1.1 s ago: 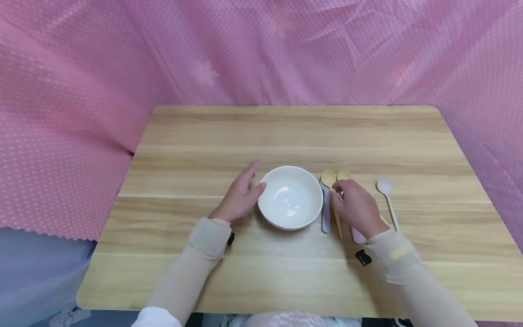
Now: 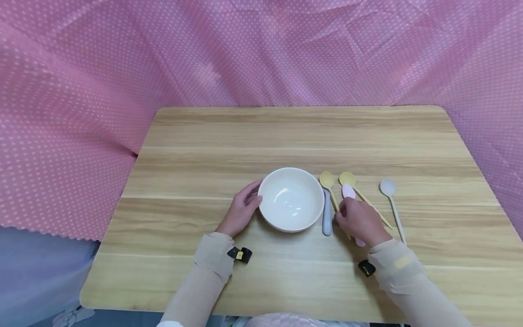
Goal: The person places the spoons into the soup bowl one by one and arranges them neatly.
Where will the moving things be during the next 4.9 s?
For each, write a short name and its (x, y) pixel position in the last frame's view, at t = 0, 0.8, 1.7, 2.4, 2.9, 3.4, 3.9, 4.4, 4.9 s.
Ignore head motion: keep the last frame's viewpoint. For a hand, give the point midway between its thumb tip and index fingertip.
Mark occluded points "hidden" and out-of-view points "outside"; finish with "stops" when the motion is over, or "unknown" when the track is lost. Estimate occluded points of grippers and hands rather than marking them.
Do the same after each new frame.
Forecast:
yellow long-handled spoon: (334, 200) (320, 189) (306, 194) (301, 196) (298, 199) (294, 199) (296, 200) stops
right hand: (336, 213) (331, 207) (333, 205) (318, 200) (312, 200) (306, 200) (305, 198) (339, 195) (392, 214)

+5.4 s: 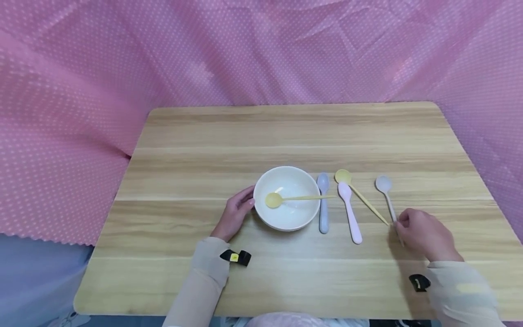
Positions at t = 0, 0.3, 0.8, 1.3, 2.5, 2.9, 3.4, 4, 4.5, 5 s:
pale grey long-handled spoon: (390, 203) (390, 203) (390, 205) (391, 204) (352, 199) (342, 193) (324, 187) (309, 189) (296, 195) (286, 196)
right hand: (392, 225) (389, 225) (390, 226) (388, 226) (371, 210) (365, 205) (356, 202) (348, 201) (342, 204) (334, 207)

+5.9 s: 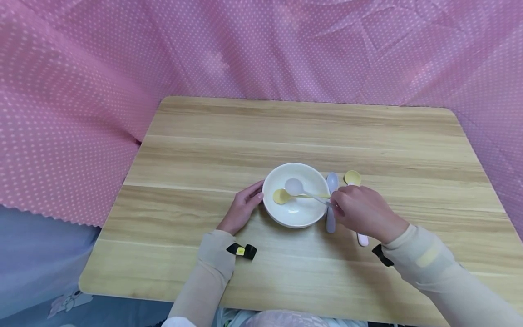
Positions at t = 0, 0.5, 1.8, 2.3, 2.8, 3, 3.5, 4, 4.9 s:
pale grey long-handled spoon: (311, 195) (307, 196) (302, 199) stops
right hand: (334, 209) (330, 207) (320, 204) (319, 204) (318, 203) (318, 203) (319, 203) (326, 198) (352, 199)

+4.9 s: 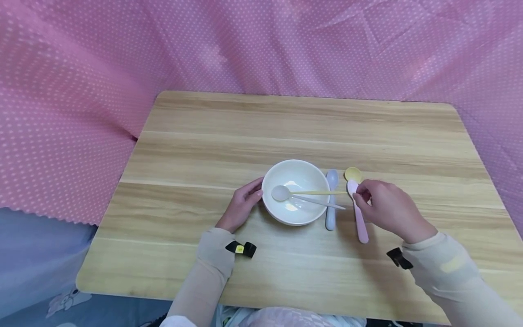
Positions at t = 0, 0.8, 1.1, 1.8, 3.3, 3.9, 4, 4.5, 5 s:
yellow long-handled spoon: (355, 176) (355, 176) (355, 176) (355, 176) (370, 192) (370, 190) (371, 189) (372, 187) (373, 183)
right hand: (352, 197) (376, 213) (383, 217) (384, 221) (384, 219) (387, 218) (389, 217) (390, 208) (391, 200)

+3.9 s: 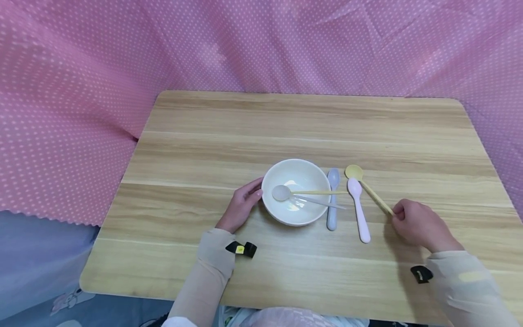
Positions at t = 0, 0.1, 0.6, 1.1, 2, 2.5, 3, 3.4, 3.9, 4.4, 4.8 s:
yellow long-handled spoon: (371, 191) (372, 190) (373, 190) (372, 188) (369, 170) (370, 167) (371, 165) (362, 164) (354, 154) (352, 152) (335, 169)
right hand: (389, 218) (391, 216) (392, 208) (394, 200) (390, 176) (393, 169) (393, 166) (389, 167) (380, 169) (377, 168) (364, 175)

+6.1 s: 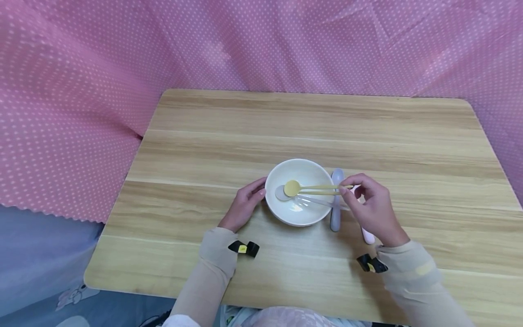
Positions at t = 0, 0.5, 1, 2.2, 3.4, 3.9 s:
yellow long-handled spoon: (318, 187) (313, 190) (310, 194) stops
right hand: (337, 188) (331, 192) (332, 198) (334, 203) (361, 214) (361, 225)

